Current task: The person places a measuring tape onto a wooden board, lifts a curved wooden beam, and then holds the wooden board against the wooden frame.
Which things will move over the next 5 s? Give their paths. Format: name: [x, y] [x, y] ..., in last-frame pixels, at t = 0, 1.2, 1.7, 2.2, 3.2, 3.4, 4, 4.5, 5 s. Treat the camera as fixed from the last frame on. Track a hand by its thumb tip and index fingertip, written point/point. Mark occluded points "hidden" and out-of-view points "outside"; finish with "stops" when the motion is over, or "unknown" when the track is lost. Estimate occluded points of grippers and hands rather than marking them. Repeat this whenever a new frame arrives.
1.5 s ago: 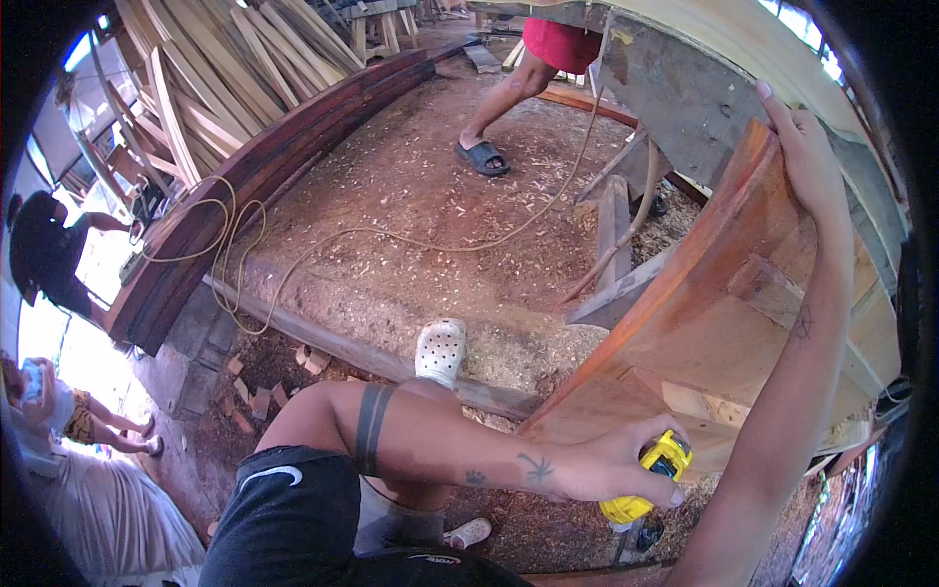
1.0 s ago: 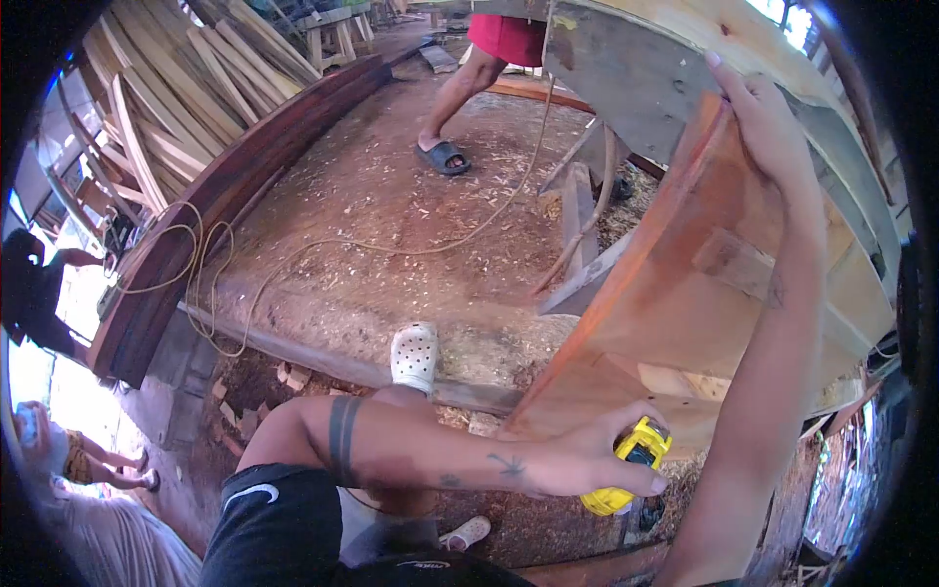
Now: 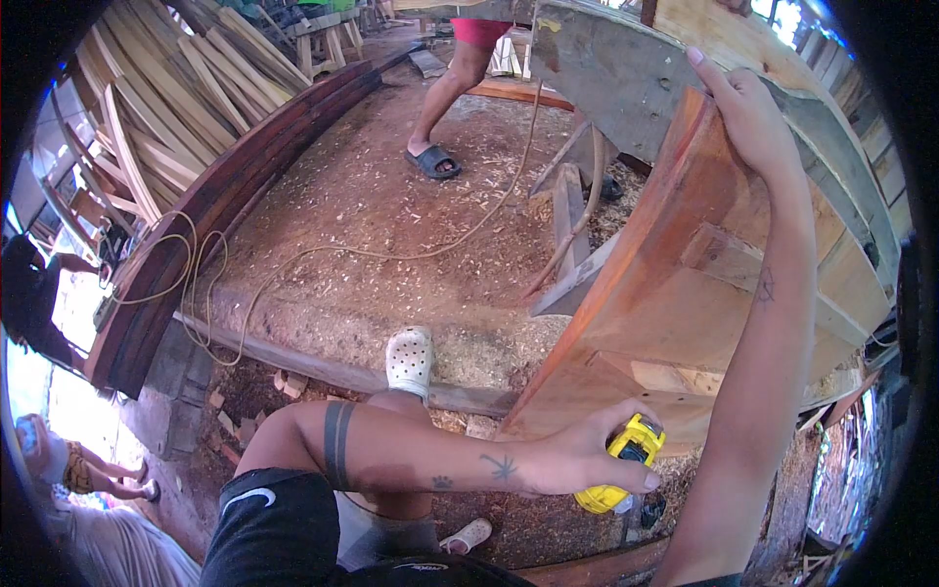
right hand: [693, 55]/[740, 107] [698, 58]/[712, 89] [701, 58]/[712, 84] [701, 58]/[711, 84] [688, 53]/[709, 96] [690, 53]/[718, 106] [690, 56]/[706, 83] stops

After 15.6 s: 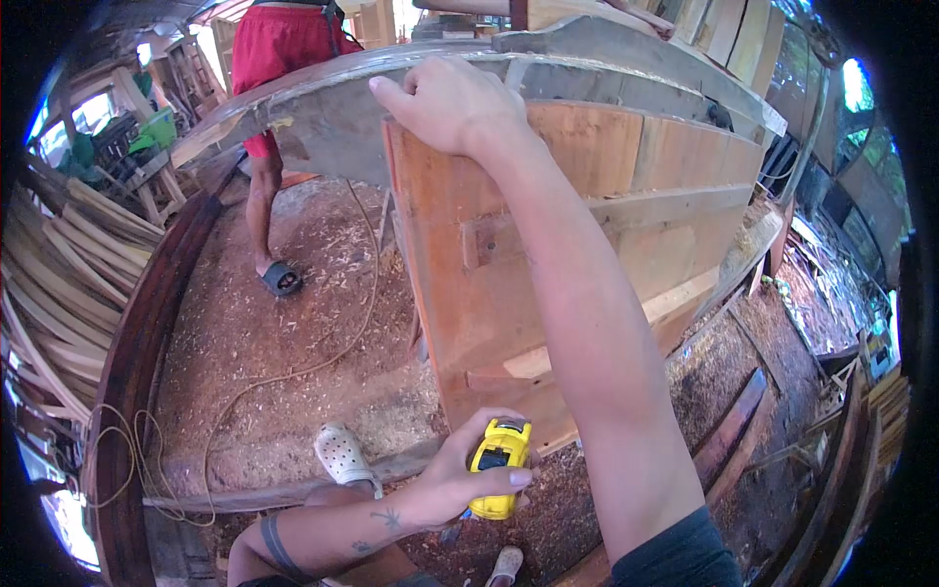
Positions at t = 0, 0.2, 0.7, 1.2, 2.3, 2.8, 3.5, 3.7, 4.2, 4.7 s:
yellow measuring tape: [499, 468] [499, 467] [500, 467] [501, 469] [517, 476] [519, 472] [509, 469] stops
right hand: [380, 84]/[421, 109] [379, 85]/[420, 108] [382, 86]/[416, 105] [384, 88]/[417, 104] [387, 100]/[403, 95] [405, 98]/[417, 99] [387, 85]/[419, 86] [390, 88]/[420, 92] [394, 89]/[423, 93] [384, 87]/[423, 89]

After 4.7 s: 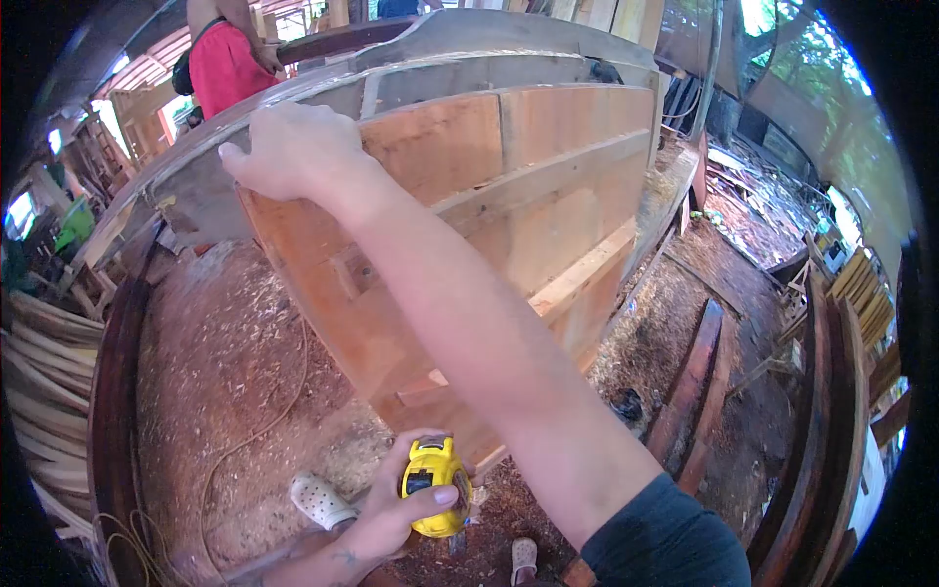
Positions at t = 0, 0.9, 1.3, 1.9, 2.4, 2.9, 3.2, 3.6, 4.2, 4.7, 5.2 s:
yellow measuring tape: [436, 487] [432, 486] [430, 486] [429, 484] [429, 484] [431, 485] [430, 484] [429, 486] [418, 496] [428, 539] [433, 546]
left hand: [455, 494]/[443, 435] [460, 488]/[445, 432] [460, 487]/[444, 432] [460, 487]/[444, 432] [459, 484]/[444, 431] [460, 484]/[447, 436] [461, 483]/[445, 434] [458, 484]/[443, 434] [450, 491]/[433, 440] [456, 544]/[433, 513] [451, 536]/[436, 526]
right hand: [225, 155]/[268, 140] [225, 153]/[265, 154] [229, 152]/[266, 155] [229, 150]/[269, 157] [227, 151]/[270, 154] [229, 149]/[269, 153] [226, 151]/[267, 154] [225, 150]/[267, 155] [225, 148]/[268, 147] [463, 405]/[462, 360] [618, 562]/[618, 567]

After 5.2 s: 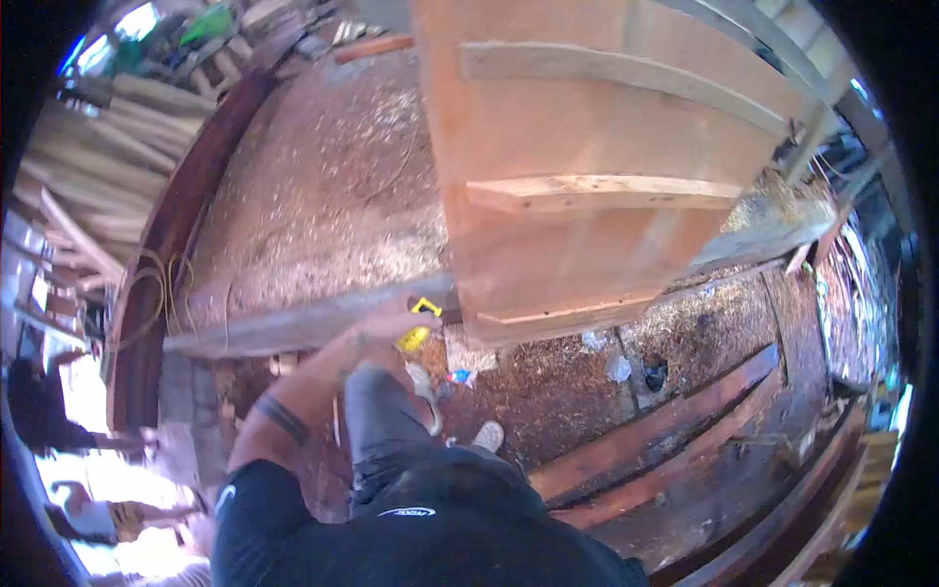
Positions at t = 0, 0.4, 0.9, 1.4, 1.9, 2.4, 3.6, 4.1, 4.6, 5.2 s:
yellow measuring tape: [420, 324] [505, 240] [557, 157] [566, 176] [585, 183] [592, 179] [624, 174] hidden hidden hidden
long reddish-brown wooden beam: [778, 521] [778, 521] [778, 521] [778, 521] [778, 521] [778, 521] [778, 521] [778, 521] outside [740, 545]
left hand: [440, 325]/[434, 317] [509, 247]/[517, 227] [557, 174]/[559, 136] [537, 198]/[562, 180] [568, 202]/[573, 166] [573, 182]/[575, 156] [658, 194]/[654, 168] [780, 451]/[776, 448] [784, 513]/[774, 514] [788, 487]/[773, 490]
right hand: [554, 490]/[550, 495] [559, 430]/[555, 432] [517, 507]/[515, 508] [541, 506]/[535, 503] [587, 496]/[585, 498] [598, 475]/[592, 478] [614, 475]/[609, 477] [660, 563]/[653, 561] outside [658, 573]/[650, 569]

